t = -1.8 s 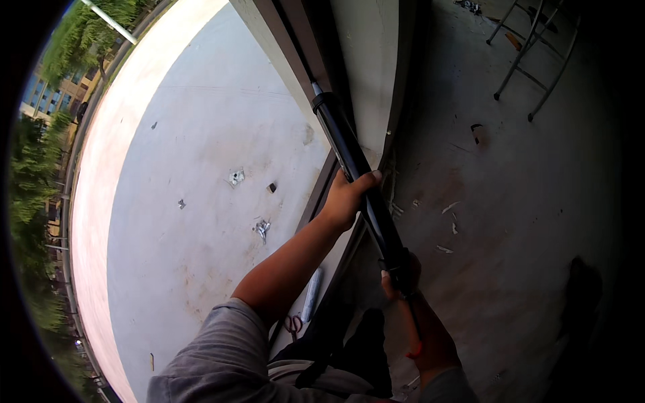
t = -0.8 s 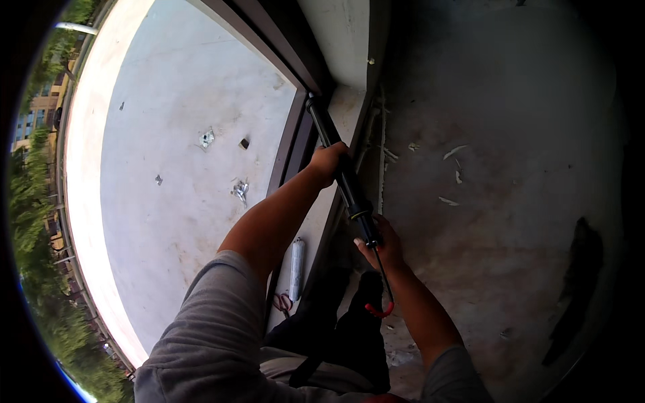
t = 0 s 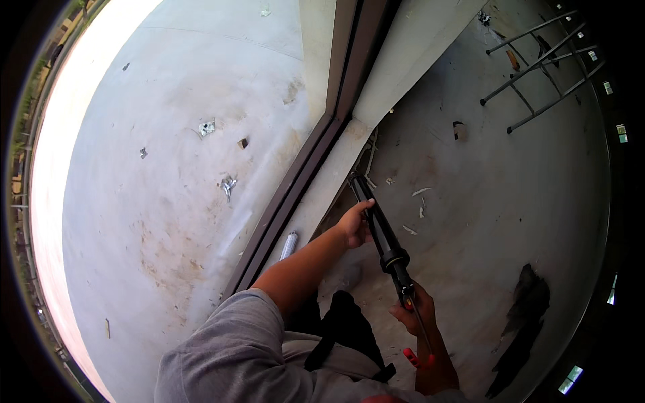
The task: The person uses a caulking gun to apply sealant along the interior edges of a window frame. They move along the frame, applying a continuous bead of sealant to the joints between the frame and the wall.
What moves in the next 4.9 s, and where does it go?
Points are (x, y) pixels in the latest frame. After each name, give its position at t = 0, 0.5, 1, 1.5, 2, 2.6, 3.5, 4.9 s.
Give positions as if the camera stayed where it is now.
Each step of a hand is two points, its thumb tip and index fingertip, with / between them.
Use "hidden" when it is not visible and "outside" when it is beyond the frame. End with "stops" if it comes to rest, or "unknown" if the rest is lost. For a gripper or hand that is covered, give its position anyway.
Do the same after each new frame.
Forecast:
black caulking gun: (384, 236) (342, 332) outside outside outside outside outside hidden
left hand: (372, 200)/(378, 211) (287, 320)/(296, 319) outside outside outside outside outside unknown
right hand: (392, 309)/(401, 278) (397, 355)/(398, 342) (325, 398)/(315, 392) outside outside outside outside outside

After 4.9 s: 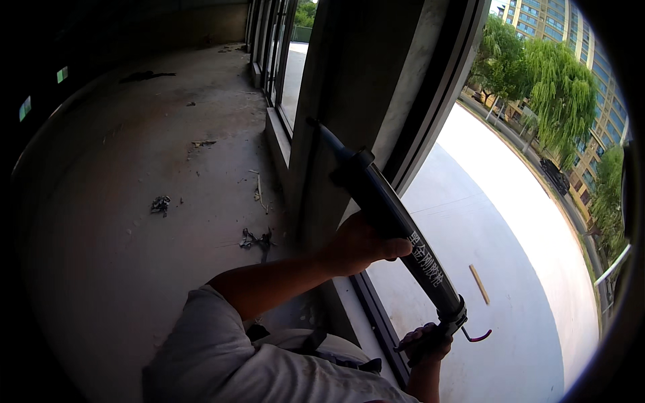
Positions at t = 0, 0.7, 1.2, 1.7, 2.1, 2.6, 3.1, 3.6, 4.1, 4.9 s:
black caulking gun: (411, 242) (445, 245) (410, 304) (350, 318) (337, 308) (332, 304) (335, 310) (377, 297) (472, 232) hidden
left hand: (408, 247)/(403, 233) (420, 190)/(427, 190) (405, 266)/(406, 272) (357, 289)/(351, 297) (346, 285)/(343, 290) (345, 284)/(336, 286) (345, 295)/(339, 294) (383, 286)/(392, 278) (478, 214)/(480, 215) (461, 88)/(457, 55)
right hand: (452, 336)/(427, 328) (444, 367)/(439, 351) (399, 375)/(406, 362) (332, 351)/(338, 351) (314, 327)/(314, 332) (313, 310)/(314, 312) (322, 335)/(316, 327) (367, 367)/(357, 352) (460, 335)/(460, 311) unknown

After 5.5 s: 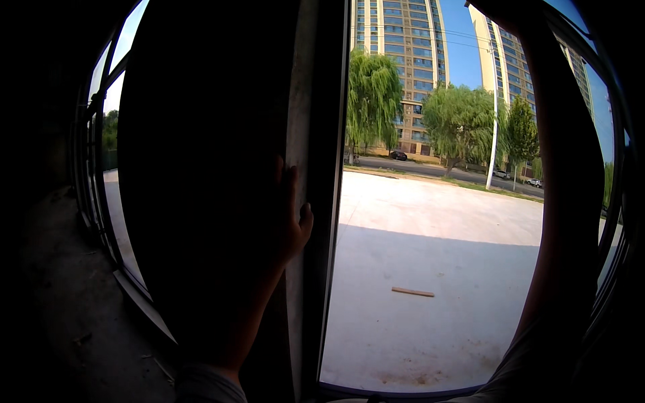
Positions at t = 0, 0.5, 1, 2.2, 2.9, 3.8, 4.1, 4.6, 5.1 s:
black caulking gun: (472, 4) (473, 4) (515, 36) (478, 186) (406, 346) (381, 387) outside outside outside
right hand: outside outside (535, 58)/(521, 68) (544, 283)/(519, 279) outside outside outside outside outside

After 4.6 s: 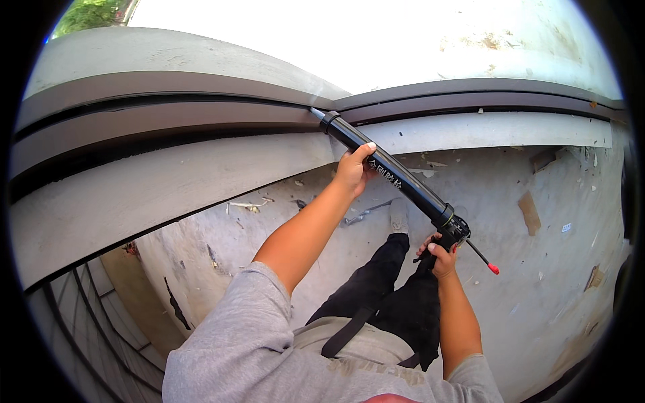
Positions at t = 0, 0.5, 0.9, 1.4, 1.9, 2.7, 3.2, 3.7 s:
black caulking gun: (405, 181) (410, 189) (369, 200) (460, 196) (554, 192) (606, 192) (618, 194) (613, 186)
left hand: (372, 146)/(372, 147) (379, 144)/(385, 150) (363, 163)/(372, 168) (456, 157)/(461, 167) (554, 156)/(552, 164) (608, 164)/(604, 169) (620, 168)/(616, 172) (615, 165)/(610, 166)
right hand: (432, 246)/(434, 236) (419, 247)/(421, 230) (400, 257)/(400, 235) (482, 262)/(491, 245) (561, 249)/(570, 242) (603, 243)/(609, 233) (615, 242)/(619, 232) (609, 228)/(609, 217)

